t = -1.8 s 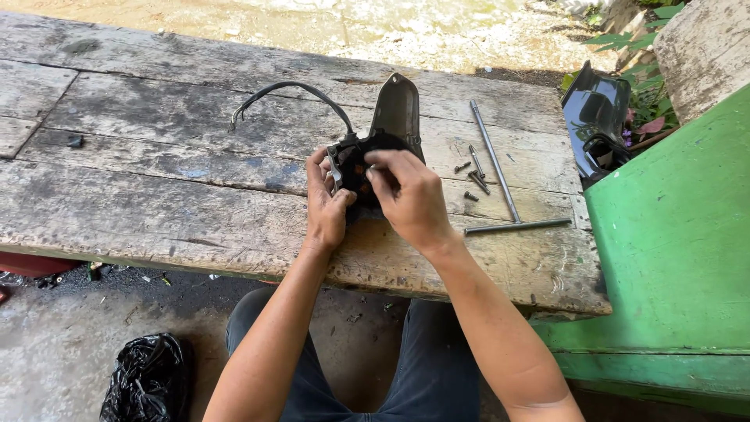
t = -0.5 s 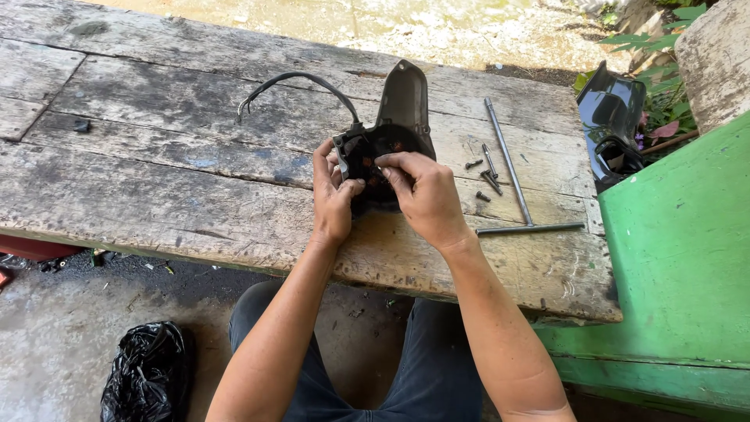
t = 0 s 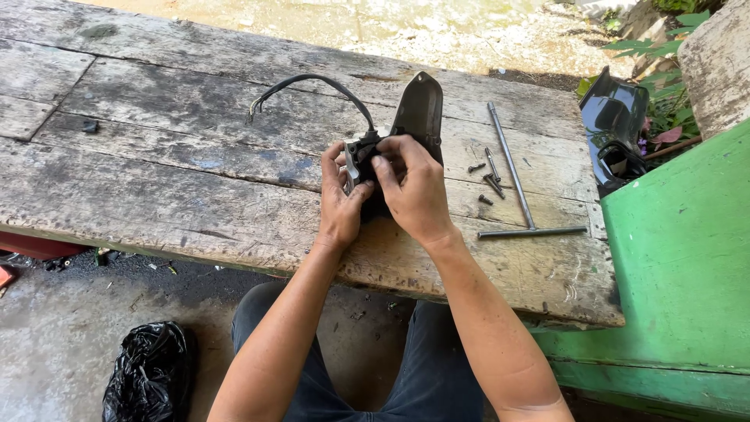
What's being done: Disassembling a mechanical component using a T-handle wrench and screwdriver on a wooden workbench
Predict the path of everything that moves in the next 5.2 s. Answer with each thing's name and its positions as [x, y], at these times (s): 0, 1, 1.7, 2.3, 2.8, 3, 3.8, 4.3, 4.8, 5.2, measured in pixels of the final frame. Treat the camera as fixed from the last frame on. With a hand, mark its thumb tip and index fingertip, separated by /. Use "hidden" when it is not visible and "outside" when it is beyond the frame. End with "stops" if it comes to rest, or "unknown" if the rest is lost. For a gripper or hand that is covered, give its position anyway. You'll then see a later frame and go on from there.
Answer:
left hand: [369, 185]/[345, 145] [366, 175]/[347, 145] [359, 170]/[343, 145] [364, 187]/[343, 145] stops
right hand: [380, 156]/[380, 147] [385, 193]/[381, 180] [405, 163]/[396, 150] [397, 162]/[396, 148] [394, 159]/[395, 153] [395, 159]/[393, 154] [416, 178]/[422, 157] [390, 179]/[393, 160] [367, 186]/[386, 141] [367, 179]/[391, 144]

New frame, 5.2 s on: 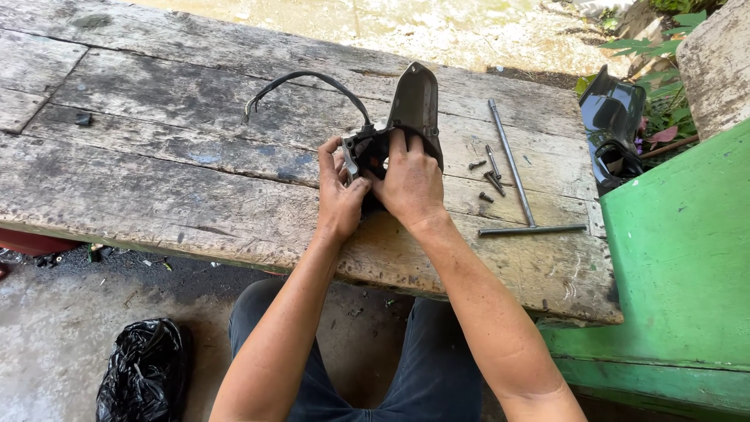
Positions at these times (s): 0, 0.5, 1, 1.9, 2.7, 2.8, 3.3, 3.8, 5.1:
steel T-handle wrench: [513, 166] [448, 156] [481, 154] [486, 193] [517, 168] stops
left hand: [364, 184]/[345, 142] [369, 179]/[345, 138] [352, 160]/[343, 139] [353, 157]/[344, 137] [365, 164]/[342, 137] [366, 167]/[340, 138] [371, 182]/[347, 132] [378, 182]/[358, 131] [363, 184]/[350, 139]
right hand: [368, 175]/[393, 140] [375, 177]/[389, 137] [384, 187]/[386, 136] [374, 194]/[372, 187] [375, 192]/[371, 181] [382, 185]/[377, 175] [422, 168]/[418, 163] [418, 174]/[412, 166] [521, 198]/[527, 185]

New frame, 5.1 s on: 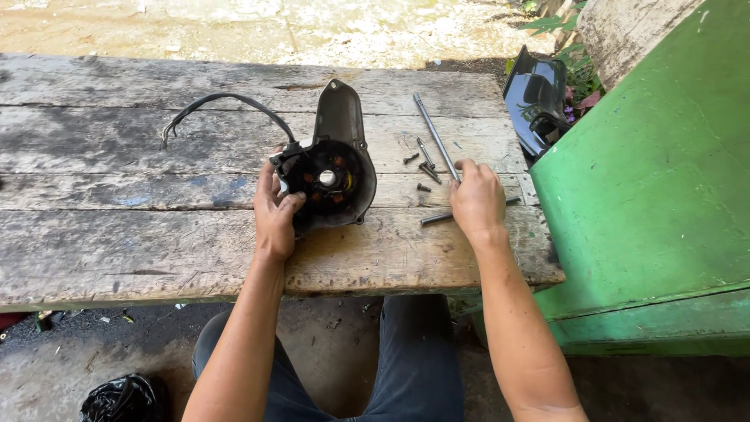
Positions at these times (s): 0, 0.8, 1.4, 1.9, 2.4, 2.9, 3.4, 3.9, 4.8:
metal engine stator cover with cable: [329, 171] [290, 152] [305, 169] [301, 180] [320, 196] [322, 197] [324, 199] [326, 203] [332, 200]
steel T-handle wrench: [444, 155] [431, 143] [420, 186] [426, 154] [389, 140] [381, 126] [374, 128] [363, 137] [299, 132]
left hand: [297, 199]/[276, 157] [273, 187]/[230, 171] [275, 192]/[250, 152] [267, 192]/[268, 153] [288, 197]/[292, 160] [288, 198]/[284, 163] [288, 203]/[285, 164] [291, 192]/[288, 163] [297, 172]/[309, 156]
right hand: [453, 184]/[456, 171] [445, 187]/[447, 182] [494, 168]/[461, 191] [507, 111]/[495, 139] [423, 29]/[454, 73] [350, 18]/[447, 60] [330, 31]/[447, 62] [334, 27]/[455, 77] [245, 52]/[344, 76]

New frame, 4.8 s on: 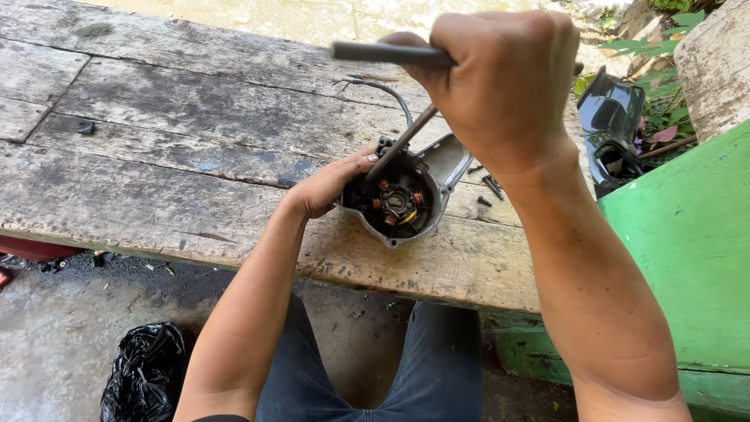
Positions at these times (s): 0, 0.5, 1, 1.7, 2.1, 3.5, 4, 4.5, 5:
steel T-handle wrench: [414, 128] [406, 107] [394, 109] [380, 111] [379, 120] [406, 107] [397, 115] [403, 98] [402, 96]
left hand: [373, 163]/[381, 148] [376, 161]/[390, 161] [387, 198]/[349, 168] [379, 200]/[355, 176] [377, 202]/[360, 174] [376, 197]/[368, 162] [372, 179]/[375, 148] [393, 147]/[401, 121] [400, 145]/[400, 140]
right hand: [376, 40]/[467, 77] [356, 24]/[441, 39] unknown

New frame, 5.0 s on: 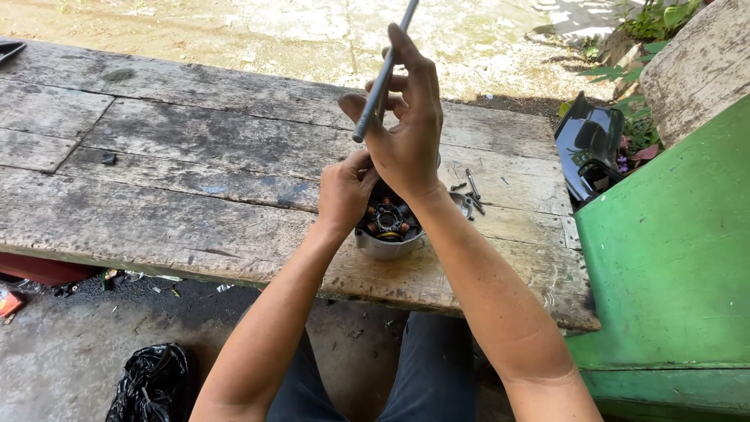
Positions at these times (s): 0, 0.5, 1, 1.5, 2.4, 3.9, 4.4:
metal engine stator cover with cable: [391, 217] [391, 217] [394, 219] [376, 188] [334, 150] stops
steel T-handle wrench: [377, 123] [379, 130] [374, 136] [372, 124] [378, 195] [363, 216] [354, 219]
left hand: [382, 165]/[382, 161] [367, 172]/[355, 152] [359, 208]/[350, 185] [343, 184]/[331, 157] [310, 149]/[295, 120] [314, 151]/[297, 129] [314, 152]/[298, 131]
right hand: [346, 99]/[396, 36] [399, 59]/[385, 29] [364, 82]/[363, 50] [394, 96]/[400, 37] [421, 244]/[421, 219] [374, 259]/[366, 244] [364, 247]/[359, 251]

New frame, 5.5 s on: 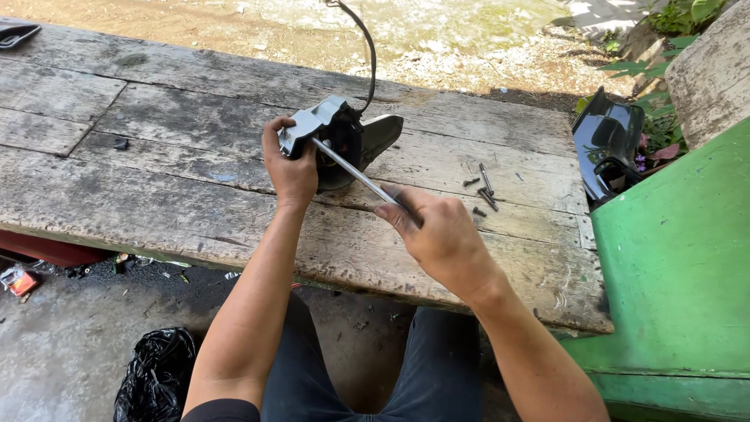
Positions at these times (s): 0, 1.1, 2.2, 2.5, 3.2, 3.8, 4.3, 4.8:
steel T-handle wrench: [364, 181] [383, 170] [383, 168] [387, 167] [382, 175] [389, 183] [383, 175] [389, 182]
right hand: [376, 218]/[380, 199] [423, 188]/[422, 191] [439, 174]/[479, 122] [443, 178]/[472, 128] [415, 213]/[437, 193] [440, 196]/[460, 171] [438, 253]/[438, 178] [441, 209]/[440, 205]

